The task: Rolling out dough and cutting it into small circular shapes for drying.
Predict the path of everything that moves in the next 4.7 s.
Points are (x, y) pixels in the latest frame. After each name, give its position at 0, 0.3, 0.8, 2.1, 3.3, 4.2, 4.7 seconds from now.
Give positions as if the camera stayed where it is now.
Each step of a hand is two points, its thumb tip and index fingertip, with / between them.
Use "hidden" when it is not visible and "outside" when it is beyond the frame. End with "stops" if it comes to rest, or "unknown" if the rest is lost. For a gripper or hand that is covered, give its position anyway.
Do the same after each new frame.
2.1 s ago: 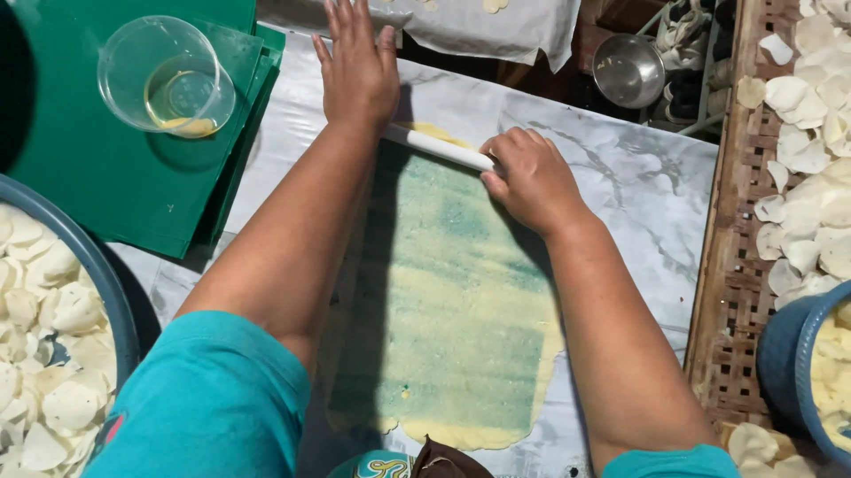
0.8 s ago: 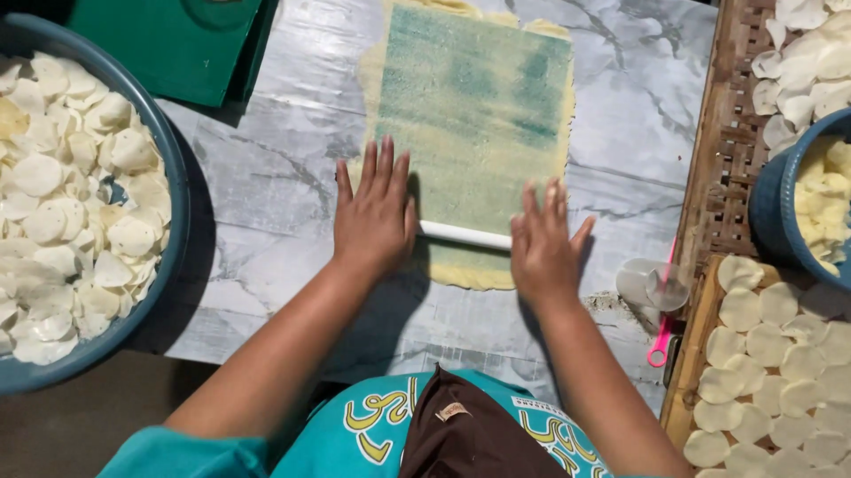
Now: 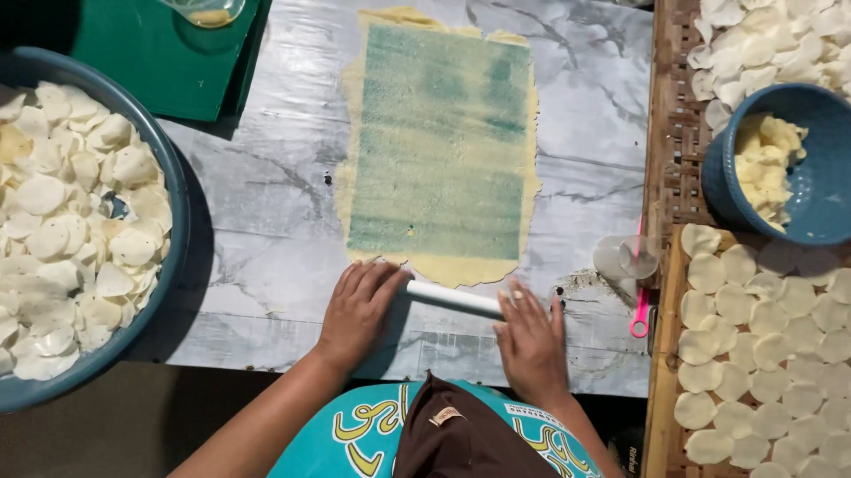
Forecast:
white plastic rolling pin: (452, 297) (432, 247) (277, 133) (284, 139) (283, 135) (289, 132) (292, 129)
small translucent plastic cup cutter: (625, 258) (625, 258) (536, 242) (493, 256) (501, 233) (501, 227) (526, 209)
left hand: (392, 300)/(403, 269) (367, 282)/(370, 251) (287, 209)/(275, 172) (288, 202)/(269, 175) (287, 201)/(272, 177) (297, 202)/(281, 175) (296, 201)/(281, 173)
right hand: (499, 324)/(501, 293) (613, 307)/(653, 285) (545, 268)/(548, 268) (477, 286)/(499, 248) (525, 231)/(509, 209) (482, 219)/(507, 191) (502, 213)/(535, 182)

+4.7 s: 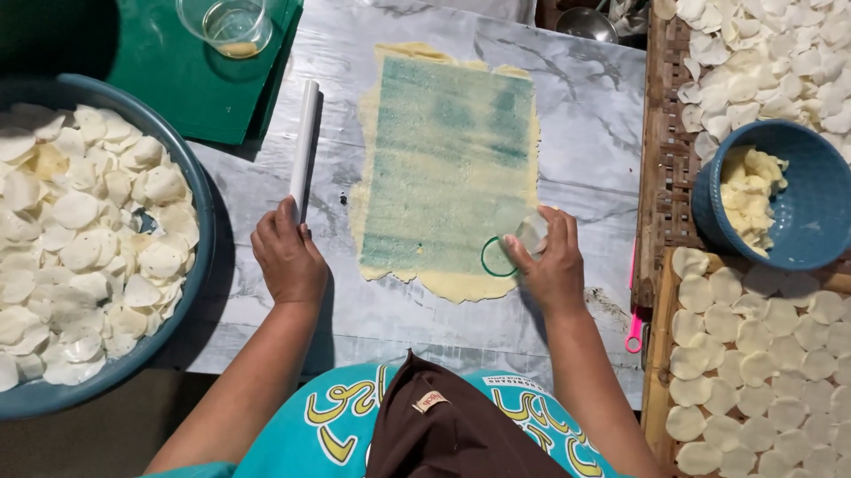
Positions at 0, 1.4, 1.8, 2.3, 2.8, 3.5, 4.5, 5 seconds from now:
white plastic rolling pin: (303, 157) (302, 148) (303, 148) (313, 134) (315, 132) (318, 124) (318, 117) (315, 116)
small translucent plastic cup cutter: (528, 234) (545, 178) (518, 177) (514, 182) (527, 166) (521, 136) (523, 92) (524, 88)
left hand: (304, 226)/(291, 198) (304, 220)/(291, 191) (304, 222)/(285, 191) (317, 215)/(319, 173) (317, 215)/(319, 171) (320, 208)/(322, 166) (320, 200)/(320, 159) (318, 199)/(318, 157)
right hand: (506, 239)/(538, 209) (529, 177)/(548, 160) (505, 174)/(528, 154) (498, 178)/(522, 166) (521, 150)/(540, 144) (509, 123)/(533, 118) (513, 77)/(534, 75) (514, 71)/(534, 71)

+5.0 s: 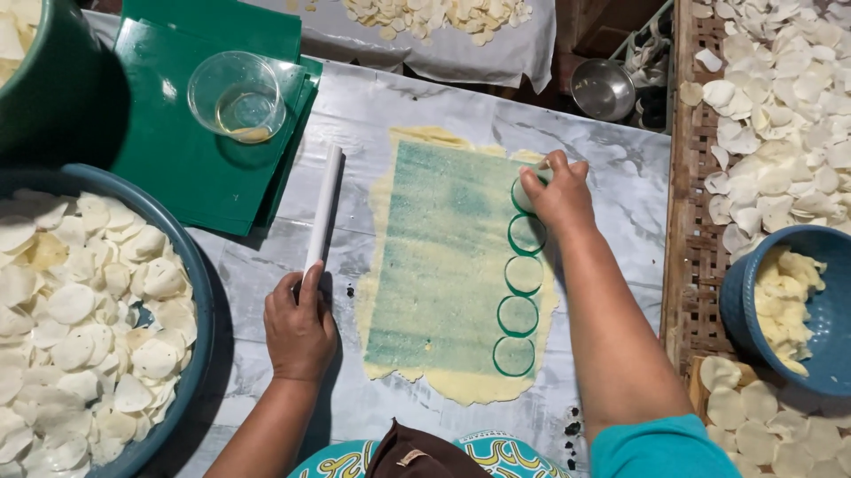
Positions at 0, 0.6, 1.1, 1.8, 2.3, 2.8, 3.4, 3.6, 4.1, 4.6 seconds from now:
small translucent plastic cup cutter: (533, 186) (505, 163) (504, 170) (500, 213) (499, 214) (499, 269) (494, 264) (491, 262) (501, 323) (481, 304)
right hand: (524, 171)/(544, 169) (489, 150)/(511, 144) (493, 163)/(508, 147) (480, 210)/(498, 193) (487, 207)/(505, 191) (491, 270)/(506, 250) (475, 258)/(496, 245) (478, 252)/(498, 241) (487, 320)/(501, 296) (463, 299)/(480, 284)

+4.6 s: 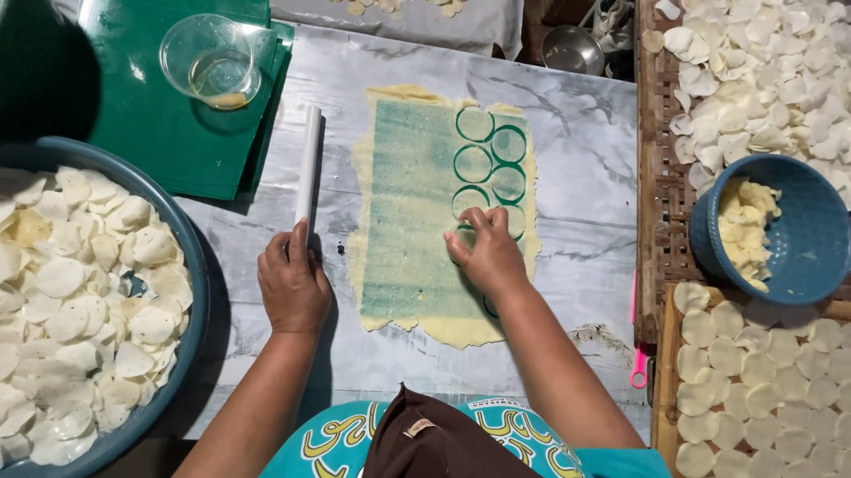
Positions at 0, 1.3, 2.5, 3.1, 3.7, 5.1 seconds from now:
small translucent plastic cup cutter: (465, 242) (461, 284) (422, 298) (443, 271) (423, 252) (431, 207)
right hand: (448, 238)/(463, 224) (445, 290)/(459, 272) (406, 307)/(419, 284) (425, 272)/(437, 243) (407, 255)/(422, 236) (413, 201)/(432, 187)

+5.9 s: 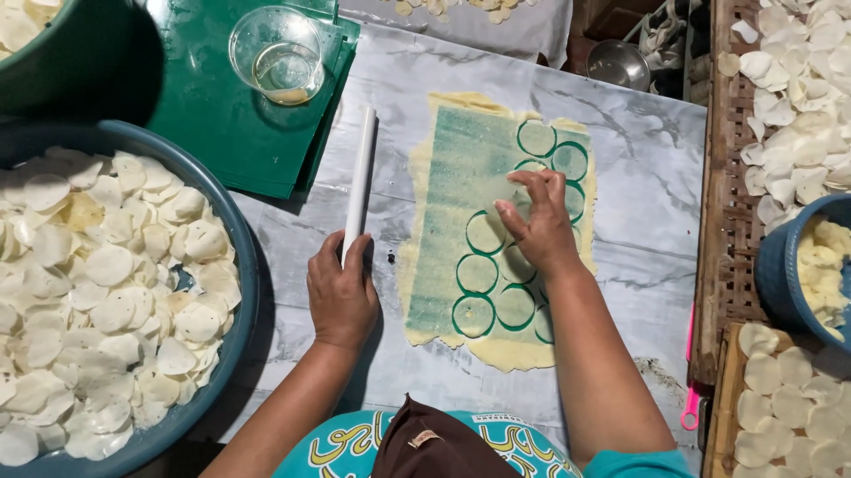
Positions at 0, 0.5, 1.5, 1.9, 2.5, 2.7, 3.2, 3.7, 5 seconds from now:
small translucent plastic cup cutter: (509, 199) (495, 191) (514, 144) (504, 141) (492, 112) (472, 103) (467, 104) (472, 145) (459, 202)
right hand: (496, 202)/(509, 178) (475, 191)/(490, 175) (500, 139)/(511, 123) (488, 131)/(503, 123) (482, 96)/(494, 89) (454, 95)/(471, 89) (450, 99)/(467, 94) (464, 132)/(468, 119) (446, 198)/(453, 179)

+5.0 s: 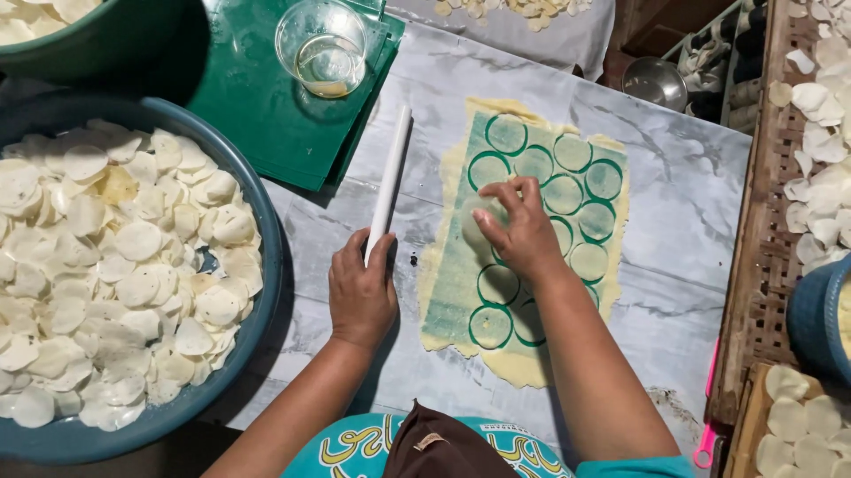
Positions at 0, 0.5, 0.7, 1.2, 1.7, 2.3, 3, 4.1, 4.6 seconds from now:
white plastic rolling pin: (388, 183) (389, 182) (388, 183) (388, 183) (391, 183) (390, 186) (389, 185) (394, 196) (392, 200)
small translucent plastic cup cutter: (487, 218) (473, 215) (473, 211) (468, 264) (462, 258) (466, 292) (444, 308) (663, 371) (676, 378)
right hand: (474, 212)/(483, 194) (456, 214)/(467, 202) (456, 206)/(470, 194) (454, 266)/(464, 245) (442, 264)/(453, 248) (457, 297)/(464, 272) (423, 312)/(436, 295) (664, 373)/(702, 354) (609, 281)/(609, 285)

